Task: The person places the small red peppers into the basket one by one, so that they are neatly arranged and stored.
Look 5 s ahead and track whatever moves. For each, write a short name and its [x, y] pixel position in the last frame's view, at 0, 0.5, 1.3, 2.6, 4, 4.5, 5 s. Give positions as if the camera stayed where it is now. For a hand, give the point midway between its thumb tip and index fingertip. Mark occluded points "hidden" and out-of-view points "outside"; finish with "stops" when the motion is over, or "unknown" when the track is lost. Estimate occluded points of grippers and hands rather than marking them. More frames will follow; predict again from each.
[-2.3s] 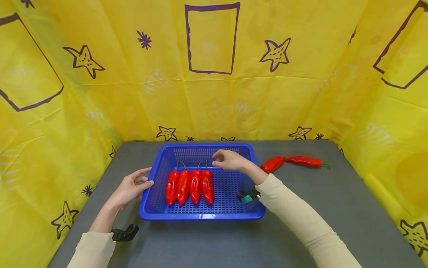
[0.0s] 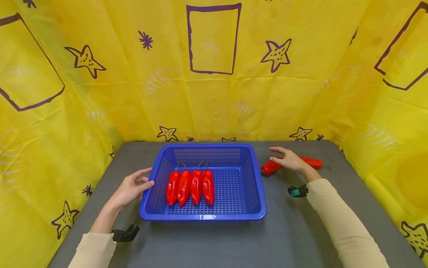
small red pepper: [272, 167] [272, 166] [270, 166] [269, 164] [268, 148] [258, 146] [248, 145]
right hand: [269, 154] [271, 163] [270, 165] [270, 165] [267, 146] [257, 143] [246, 138]

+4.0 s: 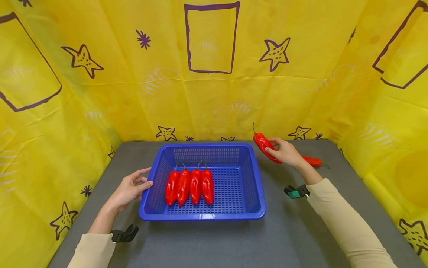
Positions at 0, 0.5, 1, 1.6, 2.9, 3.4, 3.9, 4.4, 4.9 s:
small red pepper: [267, 147] [257, 145] [247, 145] [237, 150] [222, 168] [220, 174] [219, 180] [219, 182] [219, 184]
right hand: [266, 145] [257, 143] [245, 137] [234, 142] [218, 160] [217, 167] [215, 173] [216, 176] [215, 178]

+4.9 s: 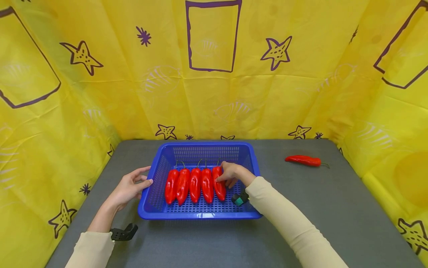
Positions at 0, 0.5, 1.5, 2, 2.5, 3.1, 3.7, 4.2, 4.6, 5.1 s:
right hand: [215, 177] [215, 178] [217, 161] [226, 149] [245, 137] [271, 134] [293, 144] [312, 152] [321, 160] [321, 160]

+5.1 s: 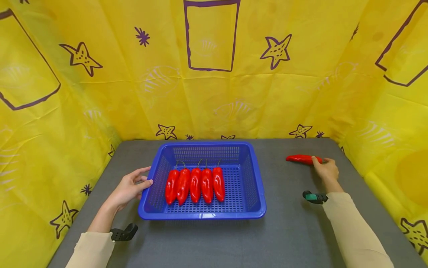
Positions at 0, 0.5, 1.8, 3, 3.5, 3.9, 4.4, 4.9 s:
small red pepper: [304, 159] [302, 158] [300, 161] [300, 164] [300, 164] [300, 164] [297, 166] [296, 165]
right hand: [322, 159] [318, 158] [312, 156] [307, 155] [310, 156] [307, 158] [302, 158] [299, 156]

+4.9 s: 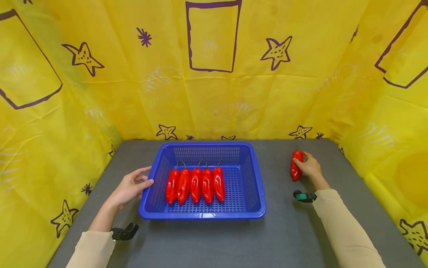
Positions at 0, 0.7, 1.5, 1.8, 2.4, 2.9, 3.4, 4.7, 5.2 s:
small red pepper: [296, 165] [293, 162] [283, 156] [279, 153] [266, 150] [252, 152] [240, 157] [229, 172] [229, 179]
right hand: [299, 157] [295, 152] [284, 145] [278, 143] [265, 138] [249, 140] [236, 145] [224, 163] [225, 170]

